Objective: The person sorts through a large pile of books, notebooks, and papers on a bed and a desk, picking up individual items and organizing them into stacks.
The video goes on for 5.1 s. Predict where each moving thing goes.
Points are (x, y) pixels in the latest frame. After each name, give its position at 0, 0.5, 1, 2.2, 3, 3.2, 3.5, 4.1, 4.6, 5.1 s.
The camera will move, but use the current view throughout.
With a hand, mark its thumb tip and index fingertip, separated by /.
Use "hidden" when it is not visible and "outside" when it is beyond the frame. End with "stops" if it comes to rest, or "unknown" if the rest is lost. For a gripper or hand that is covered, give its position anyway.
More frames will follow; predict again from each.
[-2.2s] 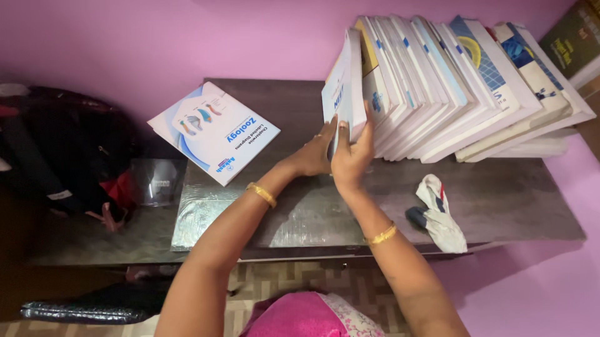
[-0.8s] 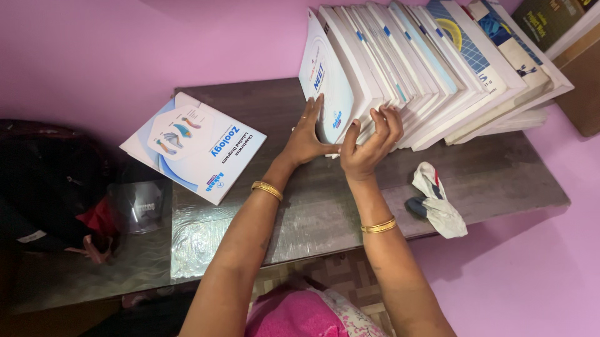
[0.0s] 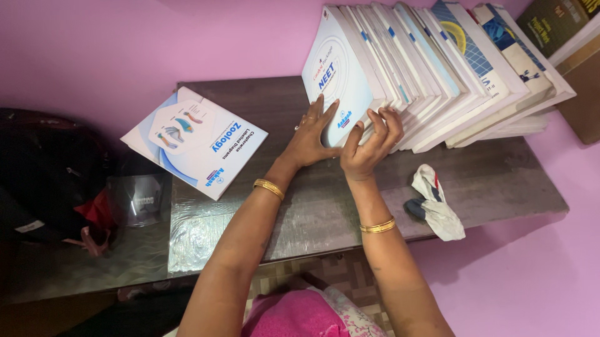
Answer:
white and blue Zoology book: (195, 142) (195, 142) (199, 149) (205, 206) (81, 298) outside outside outside outside outside
thick light blue NEET book: (339, 80) (344, 79) (342, 85) (342, 101) stops
left hand: (342, 156)/(337, 101) (339, 147)/(328, 98) (256, 139)/(211, 109) (148, 239)/(156, 235) outside outside outside outside outside outside
right hand: (360, 123)/(371, 112) (333, 137)/(326, 132) (328, 149)/(327, 150) (284, 208)/(281, 181) outside outside outside outside outside outside

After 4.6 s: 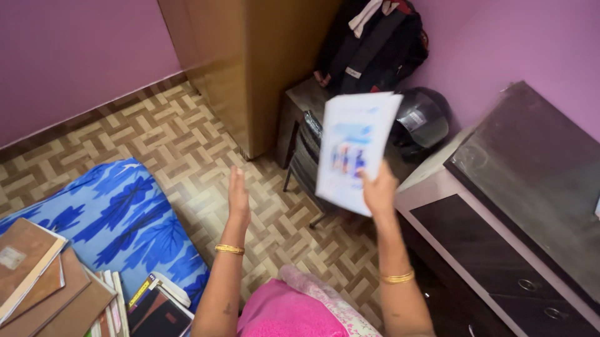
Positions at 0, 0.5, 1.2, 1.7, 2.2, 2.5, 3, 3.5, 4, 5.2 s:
white and blue Zoology book: (354, 152) (285, 183) (381, 140) (515, 188) (518, 182) (514, 180) (504, 183) (508, 184) (520, 186) (537, 184)
left hand: (239, 172)/(236, 167) (273, 172)/(270, 160) (373, 149)/(374, 136) (504, 206)/(516, 198) (499, 192)/(487, 180) (510, 166)/(490, 168) (506, 153)/(487, 155) (510, 148)/(499, 160) (490, 224)/(534, 206) (538, 230)/(525, 223)
right hand: (359, 171)/(369, 158) (300, 204)/(295, 189) (400, 205)/(412, 184) (598, 250)/outside (596, 236)/(592, 225) outside/(591, 228) outside/(586, 225) outside/(587, 225) outside/(589, 225) (542, 231)/(546, 219)

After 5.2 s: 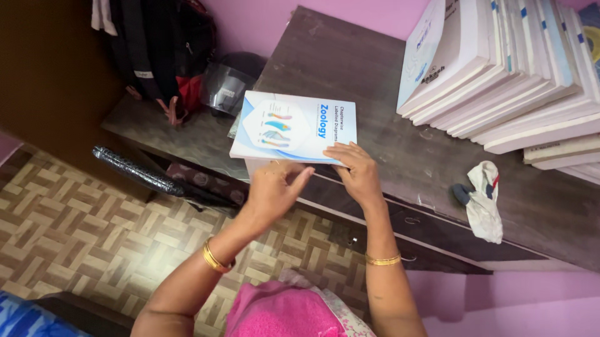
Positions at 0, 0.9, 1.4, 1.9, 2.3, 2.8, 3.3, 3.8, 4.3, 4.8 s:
white and blue Zoology book: (295, 127) (296, 113) (298, 110) (298, 109) (297, 108) (296, 110) (291, 115) (300, 86) (338, 75) (385, 62)
left hand: (310, 172)/(304, 169) (280, 113)/(273, 121) (268, 95)/(273, 108) (262, 91)/(275, 95) (263, 91)/(272, 103) (263, 93)/(269, 107) (289, 166)/(299, 130) (283, 124)/(287, 105) (356, 89)/(360, 56) (393, 96)/(399, 27)
right hand: (332, 163)/(327, 151) (382, 143)/(378, 130) (380, 143)/(374, 132) (379, 144)/(371, 134) (378, 143)/(370, 136) (378, 142)/(368, 135) (374, 142)/(364, 134) (335, 157)/(354, 124) (361, 111)/(377, 78) (405, 68)/(421, 43)

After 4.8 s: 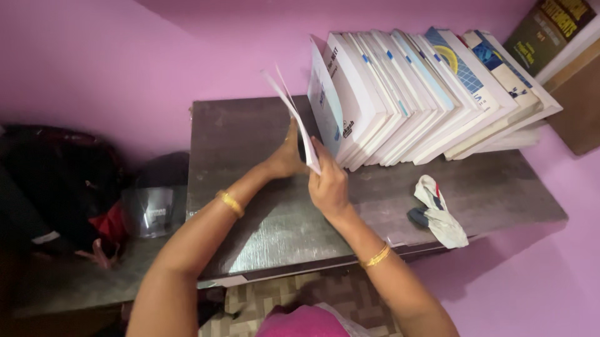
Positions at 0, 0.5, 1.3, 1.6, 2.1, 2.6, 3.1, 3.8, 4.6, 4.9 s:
white and blue Zoology book: (296, 122) (328, 97) (334, 106) (335, 106) (329, 108) (322, 108) (322, 108) (322, 108) hidden hidden
left hand: (317, 175)/(292, 116) (317, 128)/(311, 88) (315, 122)/(308, 84) (311, 115)/(303, 86) (309, 107)/(299, 86) (316, 124)/(303, 100) (300, 193)/(283, 172) outside outside outside
right hand: (315, 161)/(316, 139) (336, 115)/(351, 101) (315, 133)/(310, 126) (310, 141)/(305, 135) (309, 147)/(304, 143) (304, 165)/(297, 163) (294, 196)/(288, 195) outside outside outside

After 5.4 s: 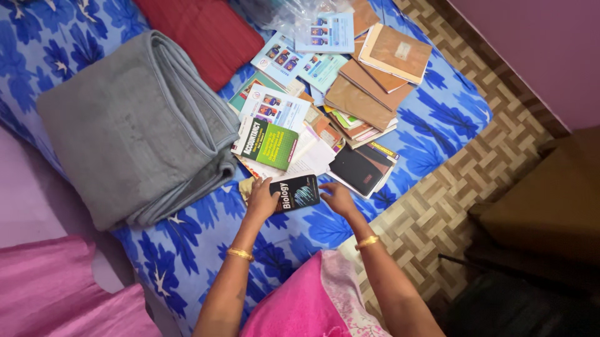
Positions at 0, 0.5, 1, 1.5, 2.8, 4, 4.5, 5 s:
large book in glossy brown paper cover: (360, 103) (360, 103) (360, 103) (363, 115) (358, 151) (361, 160) (375, 184) (459, 256)
left hand: (279, 194)/(269, 178) (304, 188)/(299, 172) (334, 175)/(332, 160) (338, 171)/(336, 157) (345, 177)/(345, 150) (316, 152)/(317, 146) (347, 164)/(358, 163) (435, 211)/(448, 217)
right hand: (321, 195)/(320, 187) (339, 179)/(339, 173) (378, 138)/(375, 133) (378, 138)/(380, 138) (372, 169)/(373, 166) (415, 182)/(401, 170) (419, 202)/(427, 184) (463, 278)/(472, 269)

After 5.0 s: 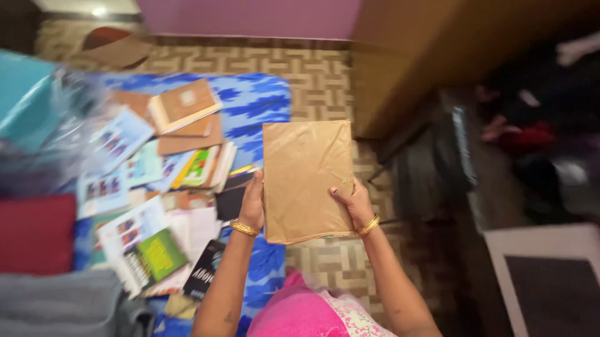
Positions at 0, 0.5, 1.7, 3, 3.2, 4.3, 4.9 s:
large book in glossy brown paper cover: (308, 181) (528, 216) outside hidden hidden hidden hidden
thin plain brown notebook: (189, 140) (189, 140) (189, 140) (189, 140) (189, 140) (212, 136) (206, 137)
left hand: (262, 174)/(279, 167) (475, 223)/(473, 189) (540, 237)/(549, 214) (206, 189)/(203, 183) (202, 184)/(200, 179) (214, 185)/(211, 181) (211, 194)/(209, 190)
right hand: (330, 189)/(335, 176) (545, 247)/(559, 240) outside (258, 161)/(256, 151) (253, 154)/(252, 148) (233, 128)/(236, 133) (219, 121)/(222, 125)

